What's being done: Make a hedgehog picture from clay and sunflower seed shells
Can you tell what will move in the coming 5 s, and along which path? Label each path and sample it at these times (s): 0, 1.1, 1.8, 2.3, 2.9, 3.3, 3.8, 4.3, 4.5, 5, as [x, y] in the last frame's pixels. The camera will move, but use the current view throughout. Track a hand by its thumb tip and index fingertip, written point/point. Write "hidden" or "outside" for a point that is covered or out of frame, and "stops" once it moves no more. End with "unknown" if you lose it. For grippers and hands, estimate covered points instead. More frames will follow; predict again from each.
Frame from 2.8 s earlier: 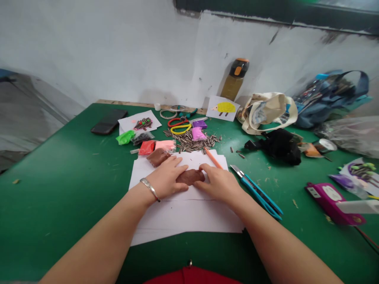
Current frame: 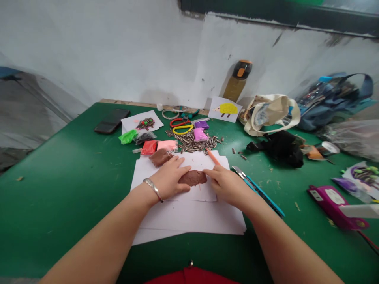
left hand: [190, 188]/[192, 174] [194, 189]/[192, 181] [194, 190]/[193, 181] [194, 190]/[192, 182] [193, 190]/[192, 182] [193, 190]/[193, 181] [192, 189]/[196, 174] [189, 189]/[189, 179] stops
right hand: [214, 178]/[204, 174] [210, 180]/[198, 178] [213, 180]/[200, 175] [213, 184]/[200, 178] [214, 185]/[204, 182] [213, 187]/[203, 184] [211, 185]/[198, 177] [205, 178]/[191, 173] [204, 178]/[190, 171] [205, 179]/[189, 170]

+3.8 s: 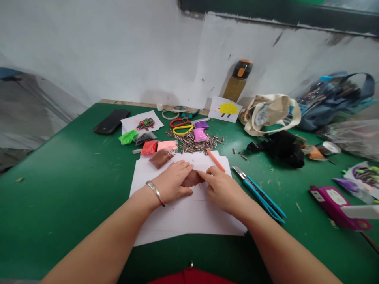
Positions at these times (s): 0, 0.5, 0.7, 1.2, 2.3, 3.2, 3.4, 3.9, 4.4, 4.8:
left hand: [192, 190]/[196, 174] [190, 190]/[189, 179] [189, 189]/[189, 180] [188, 190]/[190, 178] [190, 191]/[193, 180] [187, 191]/[191, 176] [183, 178]/[187, 173] [181, 175]/[187, 176] [177, 174]/[187, 175] [176, 175]/[186, 176]
right hand: [212, 185]/[198, 177] [206, 179]/[192, 174] [205, 178]/[190, 172] [205, 179]/[189, 170] [216, 183]/[199, 173] [211, 186]/[196, 177] [212, 187]/[196, 178] [204, 191]/[184, 183] [197, 193]/[181, 186] [199, 192]/[181, 186]

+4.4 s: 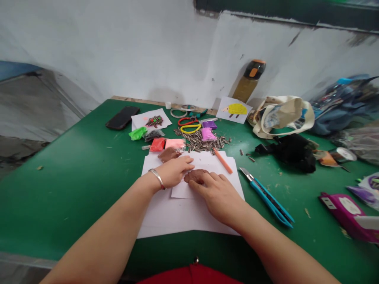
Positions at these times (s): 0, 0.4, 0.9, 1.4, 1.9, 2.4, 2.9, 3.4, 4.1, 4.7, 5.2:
flattened brown clay piece: [197, 176] [197, 177] [197, 176] [197, 176] [197, 176] [197, 175] [200, 176] [205, 172] stops
small white paper card: [197, 183] [197, 183] [197, 183] [197, 183] [197, 183] [197, 181] [201, 182] [205, 178] stops
left hand: [184, 171]/[194, 173] [184, 172]/[193, 174] [188, 172]/[193, 175] [187, 171]/[194, 174] [184, 171]/[192, 174] [182, 173]/[185, 178] [190, 181]/[188, 183] [193, 181]/[192, 178] [197, 180]/[194, 174] [202, 182]/[200, 173] [203, 181]/[201, 171]
right hand: [204, 191]/[189, 183] [206, 190]/[189, 183] [206, 190]/[188, 183] [204, 190]/[188, 183] [205, 188]/[188, 181] [200, 182]/[188, 175] [215, 179]/[201, 174] [217, 177]/[210, 168] [213, 177]/[210, 172] [210, 177]/[205, 168] [208, 177]/[202, 170]

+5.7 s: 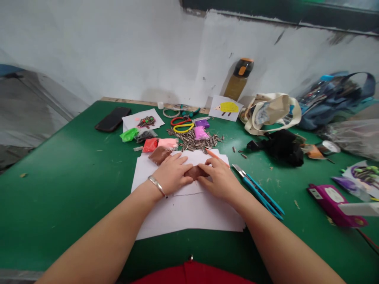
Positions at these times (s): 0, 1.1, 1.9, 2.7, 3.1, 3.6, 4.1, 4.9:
left hand: [194, 179]/[191, 173] [185, 171]/[185, 175] [184, 170]/[186, 176] [184, 174]/[187, 179] [181, 177]/[190, 176] [180, 178]/[193, 172] [182, 177]/[193, 172] [189, 181]/[193, 175]
right hand: [201, 176]/[198, 171] [194, 177]/[189, 172] [201, 176]/[193, 172] [204, 175]/[196, 172] [203, 176]/[196, 170] [203, 174]/[197, 169] [210, 174]/[203, 168] [215, 178]/[201, 181]

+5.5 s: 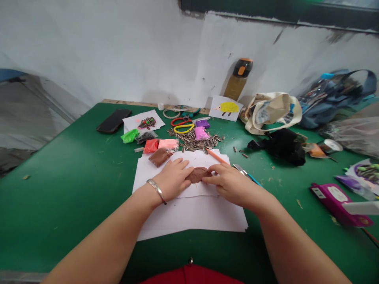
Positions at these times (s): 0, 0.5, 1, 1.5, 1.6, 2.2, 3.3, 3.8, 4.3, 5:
right hand: [219, 182]/[202, 184] [219, 183]/[201, 183] [217, 185]/[199, 186] [214, 183]/[196, 182] [215, 178]/[198, 173] [216, 176]/[199, 170] [211, 174]/[197, 168] [209, 176]/[195, 169] [207, 178]/[194, 169] [208, 179]/[193, 166]

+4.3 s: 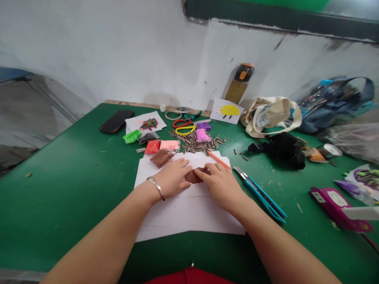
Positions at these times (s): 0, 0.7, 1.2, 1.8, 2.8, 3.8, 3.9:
right hand: [208, 180]/[195, 171] [209, 181]/[194, 168] [219, 177]/[202, 168] [218, 178]/[203, 172] [198, 182]/[186, 176] [201, 187]/[188, 187] [202, 188]/[188, 187]

